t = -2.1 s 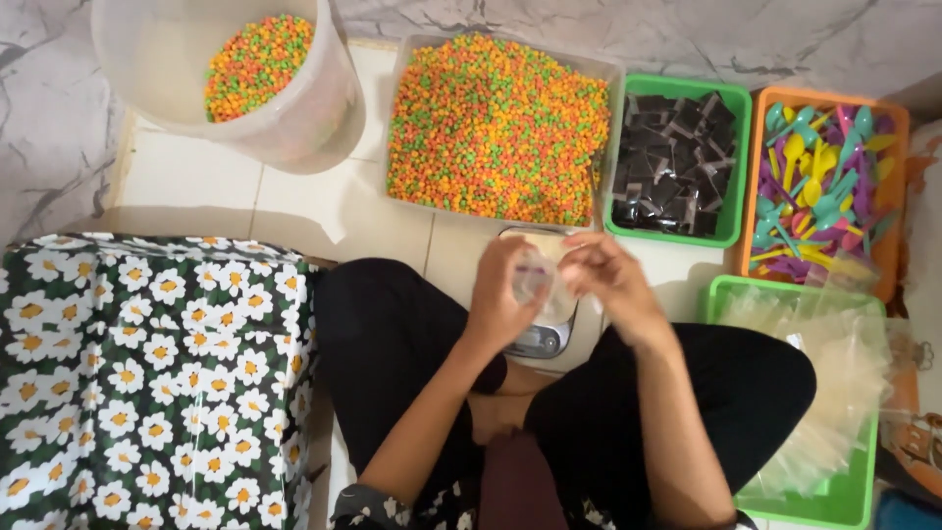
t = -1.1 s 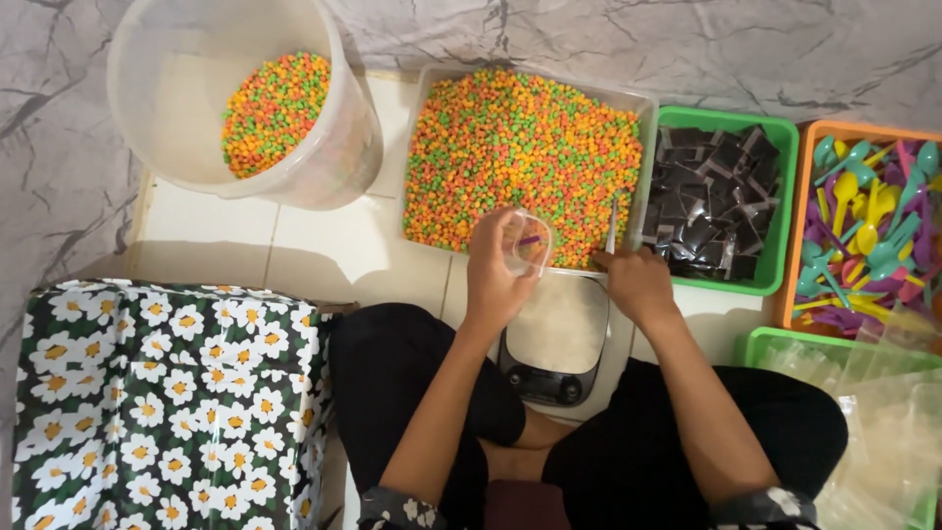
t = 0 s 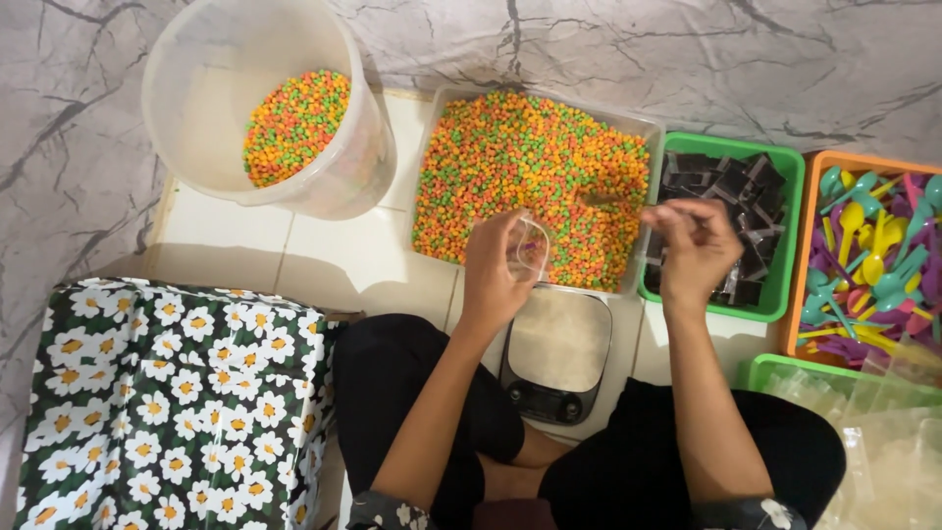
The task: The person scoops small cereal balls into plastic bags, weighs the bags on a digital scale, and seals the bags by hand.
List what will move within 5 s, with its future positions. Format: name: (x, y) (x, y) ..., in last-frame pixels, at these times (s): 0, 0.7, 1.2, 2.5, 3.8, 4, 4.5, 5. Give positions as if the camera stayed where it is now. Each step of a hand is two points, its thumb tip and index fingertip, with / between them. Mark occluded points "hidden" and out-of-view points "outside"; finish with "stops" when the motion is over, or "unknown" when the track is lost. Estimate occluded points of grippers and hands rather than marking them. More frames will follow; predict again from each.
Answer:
small clear zip bag with purple spoon: (525, 247) (520, 231) (546, 215) (540, 209) (506, 208) (523, 206) (548, 198) (564, 201)
metal spoon: (630, 208) (625, 213) (627, 208) (660, 197) (650, 208) (636, 215) (662, 200) (658, 201)
left hand: (543, 253)/(527, 212) (536, 240)/(522, 204) (566, 235)/(549, 183) (558, 228)/(544, 175) (530, 199)/(489, 152) (545, 217)/(513, 163) (568, 217)/(546, 162) (587, 220)/(559, 158)
right hand: (659, 205)/(671, 208) (677, 206)/(668, 196) (679, 194)/(680, 175) (729, 193)/(732, 181) (679, 204)/(677, 195) (688, 208)/(685, 199) (727, 192)/(727, 183) (723, 239)/(726, 229)

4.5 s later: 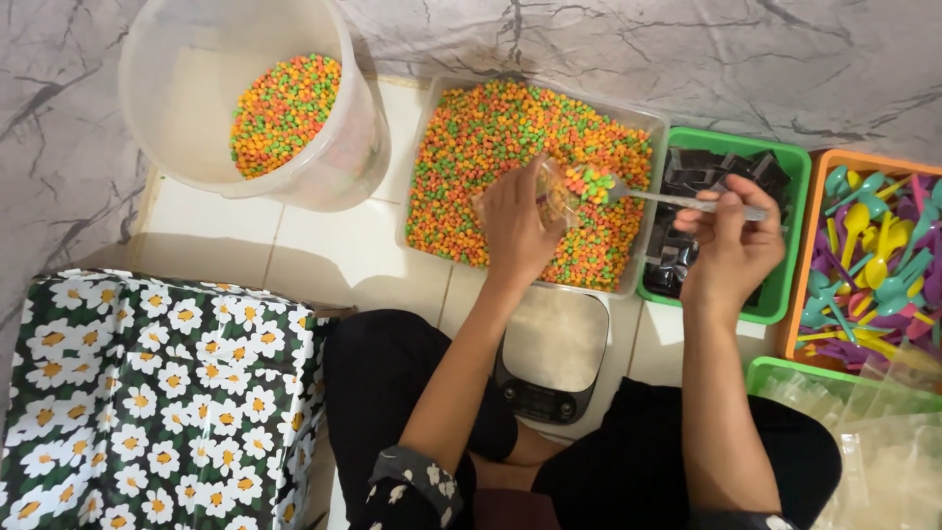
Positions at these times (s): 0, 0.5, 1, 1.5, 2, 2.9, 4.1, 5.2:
small clear zip bag with purple spoon: (545, 194) (561, 198) (551, 247) (565, 347) (573, 340) (560, 348) (569, 355) (470, 323)
metal spoon: (662, 199) (659, 201) (636, 226) (648, 240) stops
left hand: (565, 214)/(543, 157) (585, 218)/(556, 153) (558, 236)/(562, 163) (582, 355)/(614, 267) (414, 301)/(401, 275) (450, 307)/(449, 284) (561, 380)/(554, 314) (437, 322)/(439, 315)
right hand: (731, 192)/(731, 183) (725, 243)/(729, 233) (657, 225)/(679, 207) (586, 355)/(589, 332) (622, 339)/(631, 342) (613, 345)/(625, 332) (592, 373)/(595, 367) (563, 413)/(607, 383)

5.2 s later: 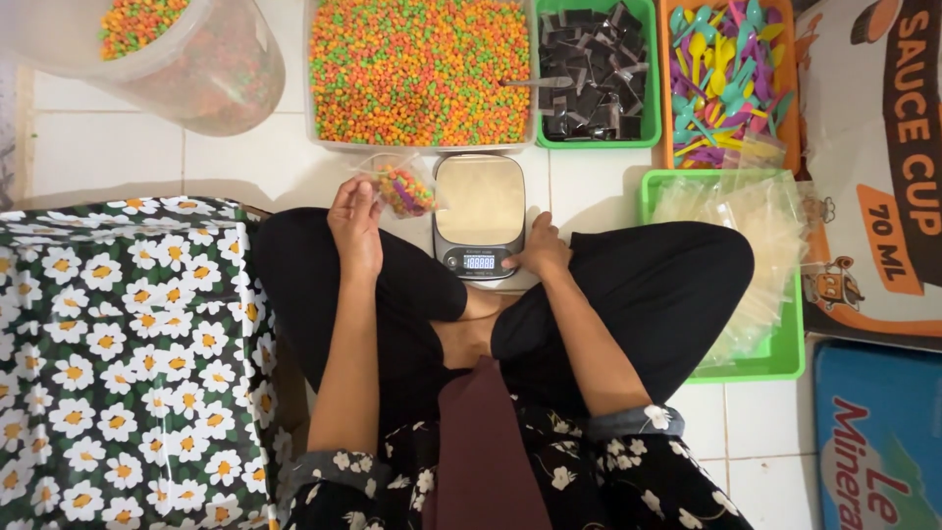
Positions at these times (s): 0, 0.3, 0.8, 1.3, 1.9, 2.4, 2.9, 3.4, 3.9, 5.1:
small clear zip bag with purple spoon: (400, 187) (406, 191) (486, 195) (506, 189) (505, 190) (494, 196) (494, 196) (494, 196) (494, 196) (491, 218)
left hand: (367, 183)/(368, 179) (376, 186)/(378, 181) (477, 182)/(482, 175) (367, 217)/(360, 223) (362, 216)/(362, 230) (364, 218)/(364, 230) (370, 216)/(365, 227) (373, 213)/(364, 226) (374, 212)/(366, 223) (537, 219)/(529, 173)
right hand: (506, 263)/(537, 229) (526, 225)/(545, 208) (501, 210)/(504, 203) (556, 166)/(546, 175) (554, 173)/(547, 179) (543, 186)/(538, 190) (567, 174)/(586, 165) (581, 171)/(595, 163) (553, 173)/(560, 171) (604, 112)/(606, 97)

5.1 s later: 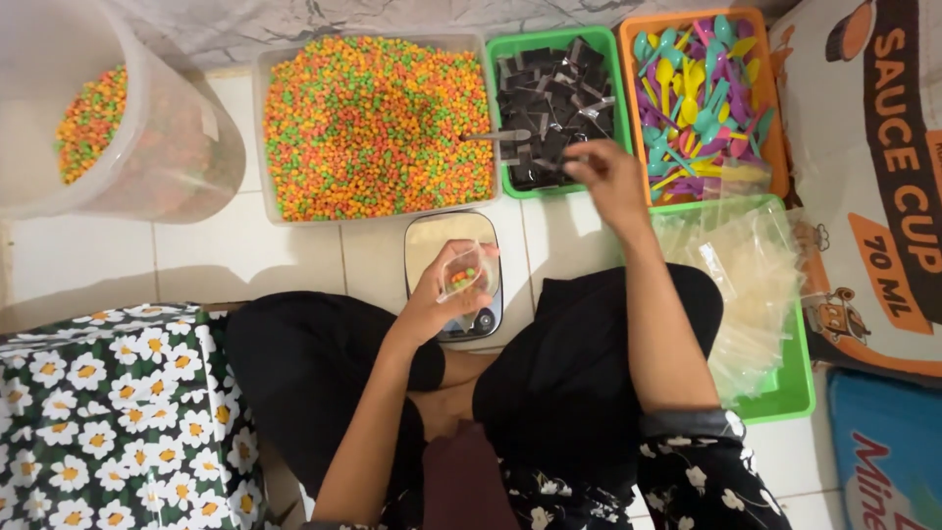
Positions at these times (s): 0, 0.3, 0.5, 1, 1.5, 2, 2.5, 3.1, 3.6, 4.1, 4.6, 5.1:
small clear zip bag with purple spoon: (464, 278) (490, 251) (494, 243) (484, 224) (482, 218) (491, 209) (531, 220) (508, 238) (498, 241) (517, 281) (527, 301) (526, 297)
small dark sauce sachet: hidden hidden hidden hidden hidden (549, 129) (576, 73) (508, 187) (495, 190) (498, 245) (515, 276) (517, 279)
left hand: (494, 303)/(484, 249) (521, 260)/(509, 220) (526, 244)/(515, 208) (516, 212)/(502, 173) (512, 202)/(497, 164) (517, 191)/(502, 152) (540, 196)/(559, 167) (494, 199)/(540, 198) (475, 196)/(533, 200) (475, 251)/(556, 247) (489, 286)/(546, 300) (501, 298)/(561, 276)
right hand: (564, 166)/(564, 152) (577, 177)/(574, 162) (573, 182)/(565, 172) (567, 141)/(566, 130) (556, 135)/(557, 127) (539, 130)/(547, 128) (593, 62)/(597, 57) (507, 175)/(505, 171) (517, 178)/(500, 167) (528, 276)/(512, 246) (538, 304)/(535, 283) (535, 310)/(524, 268)

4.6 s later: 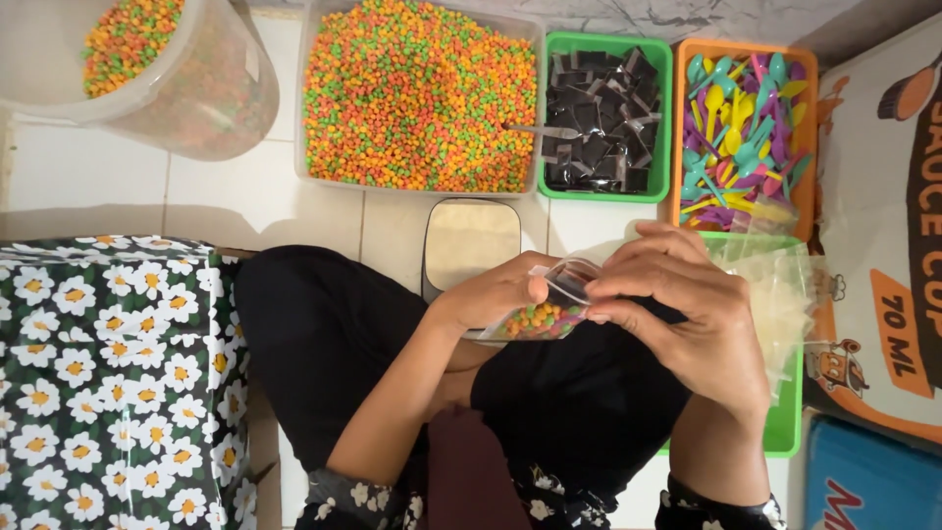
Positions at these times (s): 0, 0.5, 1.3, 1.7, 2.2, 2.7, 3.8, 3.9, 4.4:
small clear zip bag with purple spoon: (548, 306) (549, 302) (548, 306) (553, 296) (567, 278) (556, 275) (512, 267) (514, 267) (504, 275)
left hand: (545, 287)/(586, 310) (560, 302)/(610, 289) (578, 288)/(601, 271) (563, 254)/(574, 249) (570, 264)/(570, 245) (557, 264)/(560, 253) (511, 259)/(512, 246) (514, 260)/(515, 246) (501, 274)/(500, 258)
right hand: (590, 314)/(592, 292) (587, 319)/(586, 274) (583, 325)/(572, 287) (593, 289)/(613, 214) (587, 265)/(621, 217) (565, 262)/(598, 221) (523, 257)/(569, 219) (526, 257)/(575, 222) (503, 274)/(566, 246)

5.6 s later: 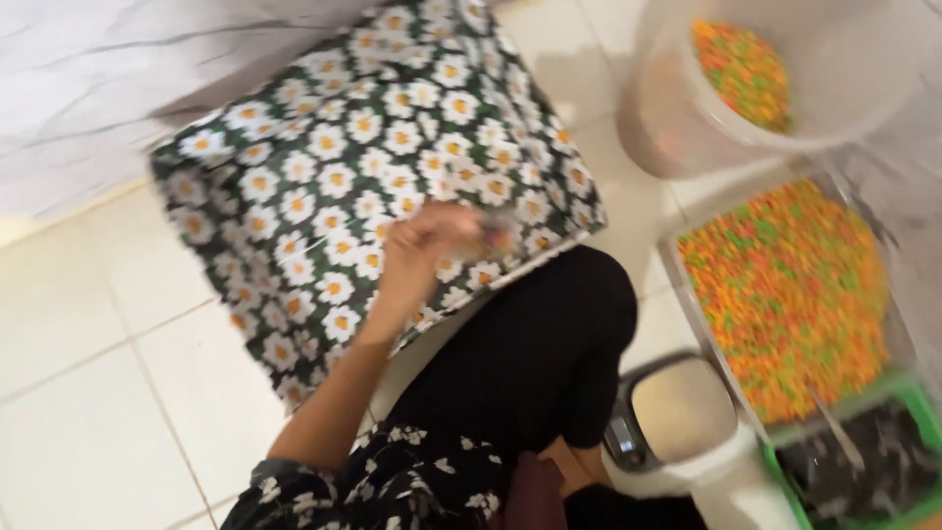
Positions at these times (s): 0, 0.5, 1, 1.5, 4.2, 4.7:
small clear zip bag with purple spoon: (490, 233) (710, 450) (725, 477) (734, 478) (211, 161) (211, 161)
left hand: (472, 229)/(478, 222) (716, 455)/(737, 428) (760, 488)/(777, 474) (750, 487)/(765, 471) (196, 233)/(146, 219) (189, 234)/(157, 208)

